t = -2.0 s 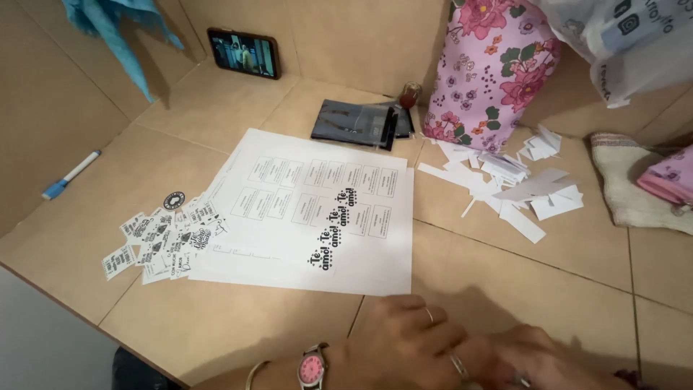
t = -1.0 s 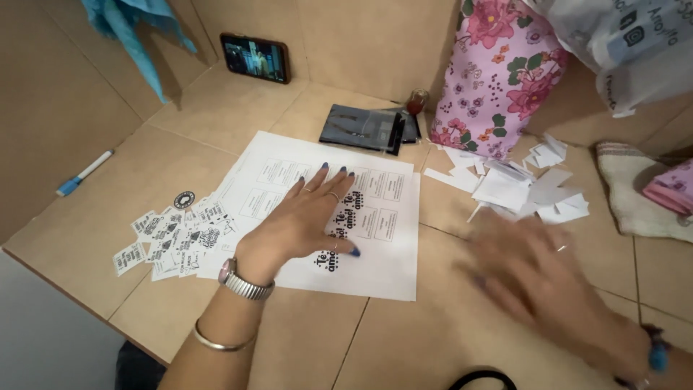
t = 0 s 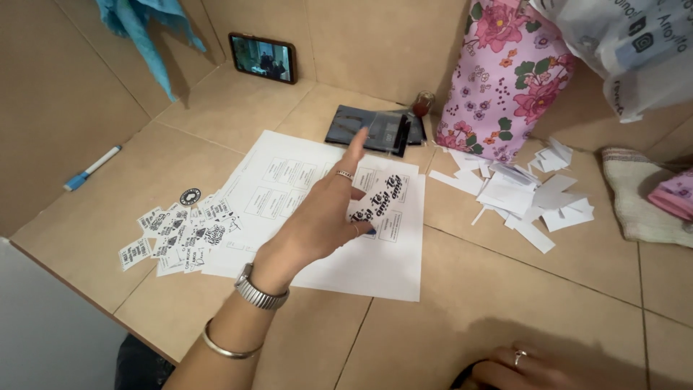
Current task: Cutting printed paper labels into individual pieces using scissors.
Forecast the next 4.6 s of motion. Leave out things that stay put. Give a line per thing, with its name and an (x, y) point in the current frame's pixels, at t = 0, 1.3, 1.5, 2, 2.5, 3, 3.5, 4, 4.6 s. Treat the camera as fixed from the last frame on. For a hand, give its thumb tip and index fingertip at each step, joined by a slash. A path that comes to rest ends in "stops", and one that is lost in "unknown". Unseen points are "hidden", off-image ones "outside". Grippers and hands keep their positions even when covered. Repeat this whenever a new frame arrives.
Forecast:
black-handled scissors: (468, 379) (545, 265) (543, 263) (538, 256) (531, 249) (513, 249) (510, 248) (509, 249) (505, 249)
"Te amo!" label strip: (366, 210) (432, 296) (437, 301) (427, 300) (418, 279) (408, 249) stops
left hand: (374, 227)/(364, 129) (426, 301)/(458, 283) (433, 306)/(456, 297) (428, 292)/(438, 291) (414, 266)/(425, 264) (399, 237)/(413, 234) (399, 238)/(412, 236) (396, 240)/(414, 240) (399, 240)/(414, 243)
right hand: (487, 387)/(469, 376) (499, 310)/(512, 266) (499, 303)/(509, 269) (495, 295)/(508, 264) (496, 289)/(501, 262) (495, 281)/(485, 262) stops

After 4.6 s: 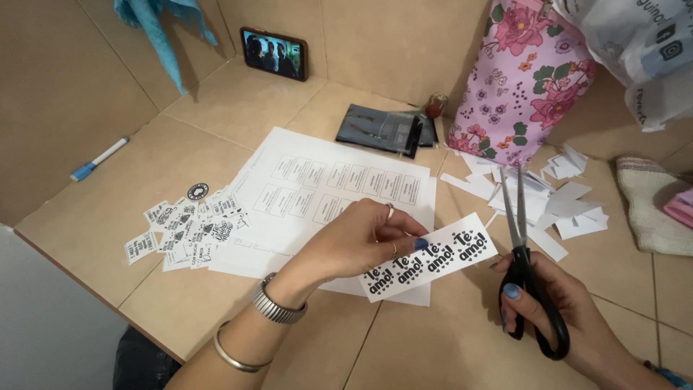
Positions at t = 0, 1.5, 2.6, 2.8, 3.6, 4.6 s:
black-handled scissors: (520, 256) (495, 306) stops
"Te amo!" label strip: (428, 258) (423, 252) (439, 271) stops
left hand: (415, 243)/(429, 246) (407, 237)/(423, 234) (421, 255)/(444, 246) stops
right hand: (508, 288)/(495, 270) (489, 352)/(485, 329) (491, 355)/(475, 321) stops

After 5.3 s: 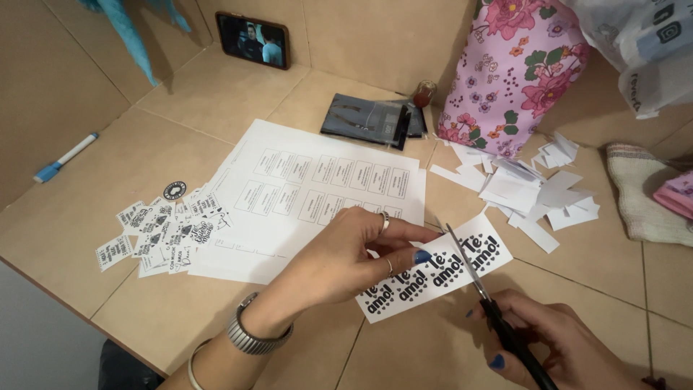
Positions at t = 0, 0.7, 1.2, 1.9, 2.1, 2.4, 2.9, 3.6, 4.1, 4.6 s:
black-handled scissors: (488, 305) (489, 304) (489, 303) (497, 296) (498, 293) (492, 299) (486, 327) (481, 321) (489, 312) (491, 314)
"Te amo!" label strip: (433, 269) (432, 268) (432, 268) (411, 274) (398, 272) (408, 269) (415, 255) (440, 284) (448, 273) (448, 276)
left hand: (410, 253)/(438, 239) (409, 253)/(437, 238) (410, 254)/(437, 240) (409, 246)/(412, 232) (401, 241)/(426, 241) (403, 259)/(429, 218) (408, 239)/(396, 190) (439, 271)/(411, 242) (430, 277)/(422, 237) (426, 275)/(434, 254)
right hand: (485, 353)/(471, 319) (483, 352)/(478, 327) (483, 352)/(483, 329) (488, 338)/(486, 326) (495, 338)/(481, 318) (497, 351)/(473, 321) outside/(482, 321) (494, 370)/(473, 335) (488, 358)/(475, 327) (487, 365)/(472, 327)

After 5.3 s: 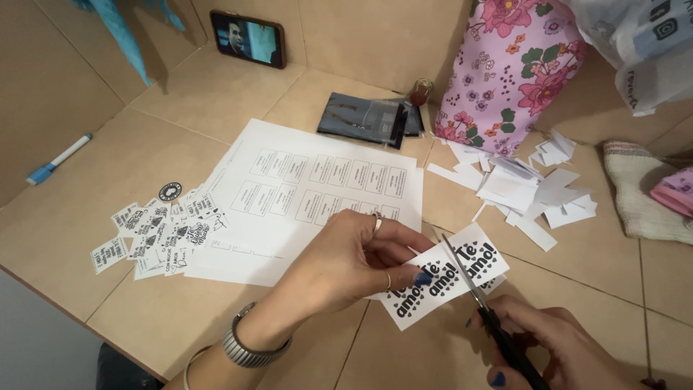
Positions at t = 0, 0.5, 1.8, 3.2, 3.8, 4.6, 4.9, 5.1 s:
black-handled scissors: (487, 314) (485, 312) (512, 293) (489, 309) (489, 311) (488, 307) (487, 303) (489, 297)
"Te amo!" label strip: (443, 277) (441, 278) (443, 322) (463, 254) (462, 255) (455, 254) (441, 263) (435, 259)
single "Te amo!" label: hidden hidden hidden hidden hidden hidden (466, 233) (466, 293)
left hand: (422, 274)/(433, 255) (420, 273)/(432, 254) (442, 315)/(454, 301) (425, 266)/(436, 238) (427, 265)/(437, 238) (427, 265)/(437, 239) (427, 260)/(436, 240) (421, 259)/(431, 235)
right hand: (486, 365)/(471, 326) (482, 362)/(474, 324) (497, 346)/(491, 316) (499, 353)/(472, 310) (491, 357)/(471, 318) (482, 357)/(479, 328) (480, 354)/(483, 332) (482, 347)/(482, 329)

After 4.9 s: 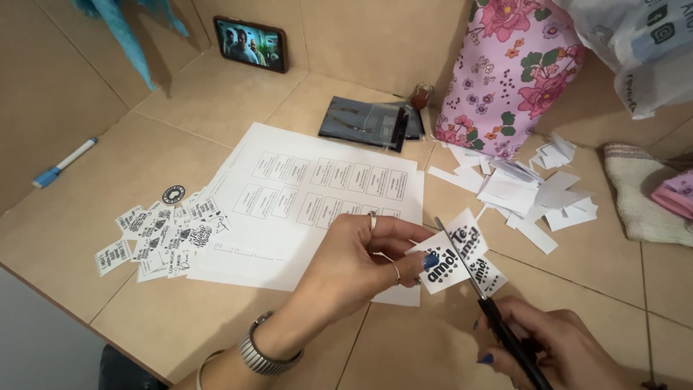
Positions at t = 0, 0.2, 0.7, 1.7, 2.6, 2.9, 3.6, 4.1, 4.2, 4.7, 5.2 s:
black-handled scissors: (487, 305) (490, 299) (620, 243) (583, 254) (552, 253) (503, 300) (458, 367) (453, 360) (451, 358) (450, 357) (482, 310)
"Te amo!" label strip: (441, 264) (435, 261) (462, 275) (437, 329) (458, 339) (284, 234) hidden hidden hidden (116, 227) (116, 227)
single "Te amo!" label: (494, 282) (494, 282) (494, 282) (479, 321) (463, 344) hidden hidden hidden hidden hidden hidden
single "Te amo!" label: (478, 270) (478, 270) (478, 270) (461, 320) (460, 339) hidden hidden hidden hidden hidden hidden
single "Te amo!" label: (467, 235) (467, 295) (467, 295) (440, 345) (457, 339) hidden hidden hidden hidden hidden hidden
white sheet with printed text boxes: (314, 209) (314, 209) (314, 209) (314, 209) (314, 209) (314, 209) (314, 209) (314, 209) (314, 209) (310, 215) (320, 231)
pile of small printed labels: (162, 236) (162, 236) (162, 236) (162, 236) (162, 236) (162, 236) (161, 236) (157, 239) (154, 236) (140, 230) (143, 232)
left hand: (427, 262)/(436, 242) (421, 261)/(431, 237) (446, 264)/(461, 246) (430, 383)/(492, 287) (460, 369)/(470, 342) (306, 245)/(302, 230) (194, 216)/(194, 182) (214, 256)/(198, 218) (202, 253)/(182, 215) (222, 262)/(218, 216) (346, 311)/(335, 236)
right hand: (481, 356)/(483, 334) (483, 349)/(483, 331) (586, 285)/(573, 263) (560, 301)/(546, 275) (534, 295)/(525, 277) (511, 316)/(488, 329) outside/(456, 363) outside/(447, 366) outside/(449, 362) outside/(449, 377) (477, 350)/(507, 346)

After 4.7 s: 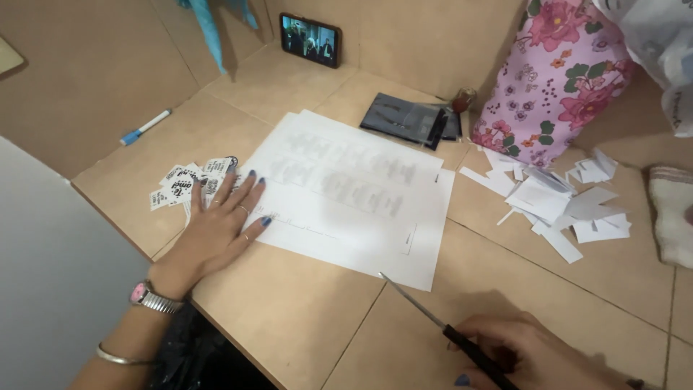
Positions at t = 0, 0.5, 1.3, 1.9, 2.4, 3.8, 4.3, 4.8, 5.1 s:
black-handled scissors: (454, 335) (490, 295) (489, 263) (469, 250) (474, 264) (478, 244) (500, 220) (513, 227) (515, 227)
white sheet with printed text boxes: (341, 197) (349, 212) (390, 291) (382, 264) (382, 264) (382, 264) (382, 264) (386, 300) (386, 302)
left hand: (262, 222)/(263, 183) (363, 277)/(362, 210) (399, 357)/(413, 327) (346, 51)/(316, 30) (348, 47)/(320, 29) (342, 58)/(302, 48) (387, 109)/(363, 60) outside/(380, 321) (300, 358)/(269, 288)
right hand: (458, 371)/(450, 352) (480, 330)/(510, 330) (484, 306)/(487, 255) (491, 285)/(477, 248) (497, 279)/(479, 258) (502, 273)/(485, 242) (494, 262)/(501, 224) (502, 272)/(510, 229) (500, 271)/(512, 229)

